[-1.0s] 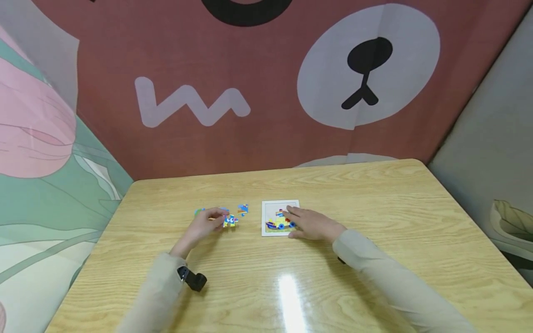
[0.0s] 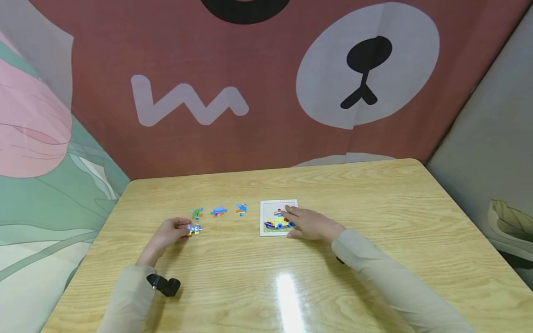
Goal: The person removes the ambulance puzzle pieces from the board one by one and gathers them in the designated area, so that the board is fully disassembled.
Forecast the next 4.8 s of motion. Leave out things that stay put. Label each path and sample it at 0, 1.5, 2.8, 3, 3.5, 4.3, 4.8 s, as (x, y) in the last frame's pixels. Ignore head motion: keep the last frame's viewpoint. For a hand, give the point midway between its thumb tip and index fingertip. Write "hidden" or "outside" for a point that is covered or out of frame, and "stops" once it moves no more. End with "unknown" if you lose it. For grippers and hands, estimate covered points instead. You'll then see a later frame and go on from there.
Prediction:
left hand: (190, 228) (194, 231) (267, 214) (274, 215) (281, 216) stops

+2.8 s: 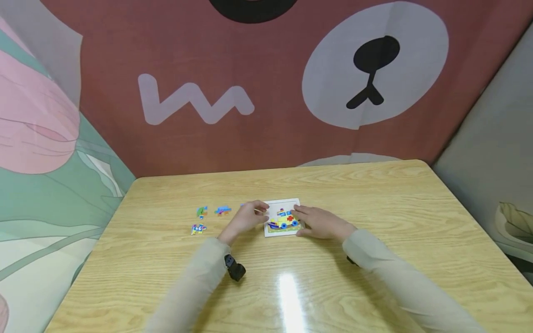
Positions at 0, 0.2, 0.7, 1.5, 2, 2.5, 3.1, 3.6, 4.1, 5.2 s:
yellow puzzle piece with window and siren: (282, 218) (282, 218) (282, 218) (282, 216) (282, 215) (283, 215) (276, 212) (260, 211) (239, 218) (222, 227)
left hand: (271, 214) (278, 215) (285, 215) (286, 214) (286, 214) (286, 210) (277, 206) (260, 204) (240, 210) (222, 221)

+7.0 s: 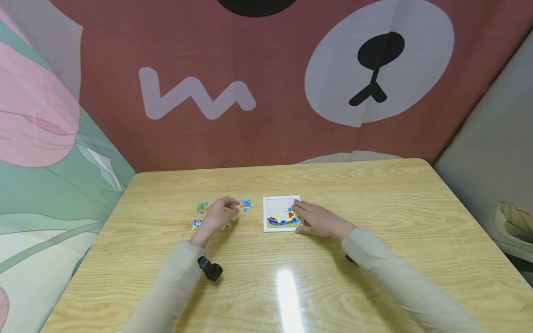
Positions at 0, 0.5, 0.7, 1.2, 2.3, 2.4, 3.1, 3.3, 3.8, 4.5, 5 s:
left hand: (240, 208) (271, 211) (280, 211) (291, 212) (294, 214) (294, 214) (292, 208) stops

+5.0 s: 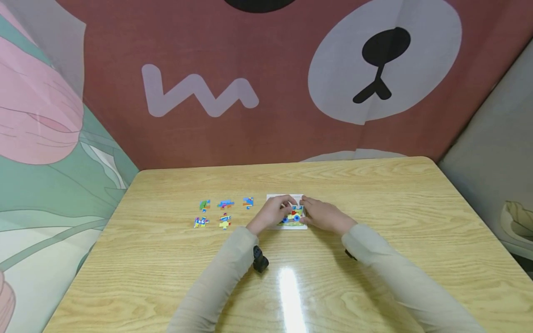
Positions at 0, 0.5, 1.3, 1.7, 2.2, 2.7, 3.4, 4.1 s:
yellow puzzle piece with red cross: (296, 211) (296, 212) (292, 204) (269, 201) (249, 208) (246, 217) stops
left hand: (297, 207) (297, 209) (292, 201) (268, 199) (248, 205) (245, 215) (245, 217) (253, 212)

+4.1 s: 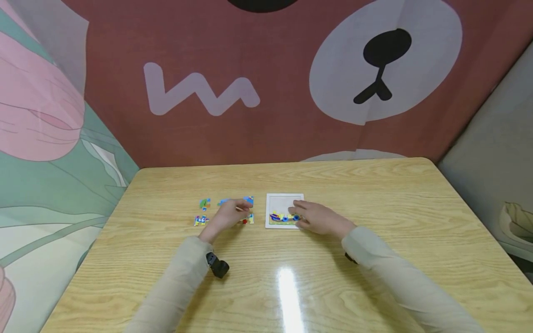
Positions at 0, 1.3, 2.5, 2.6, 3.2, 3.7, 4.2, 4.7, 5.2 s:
yellow and purple corner puzzle piece: (274, 219) (275, 217) (276, 217) (275, 217) (277, 215) (267, 217) (236, 225) (212, 235) (199, 239)
left hand: (253, 211) (279, 217) (278, 217) (278, 217) (278, 213) (270, 211) (237, 217) (215, 228) (200, 234)

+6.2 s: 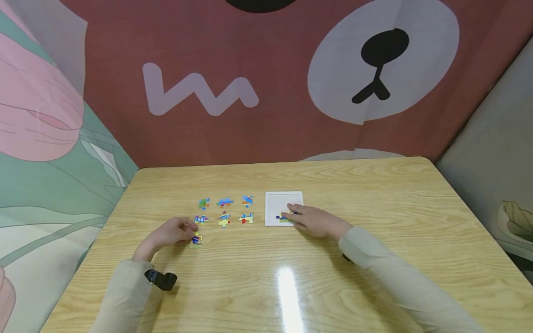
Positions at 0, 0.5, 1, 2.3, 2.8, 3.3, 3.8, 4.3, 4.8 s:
yellow puzzle piece with blue wheel: (283, 218) (283, 218) (283, 218) (285, 217) (284, 217) (285, 216) (281, 215) (265, 214) (240, 218)
left hand: (198, 234) (222, 217) (255, 213) (285, 218) (285, 219) (285, 216) (281, 211) (265, 209) (239, 213)

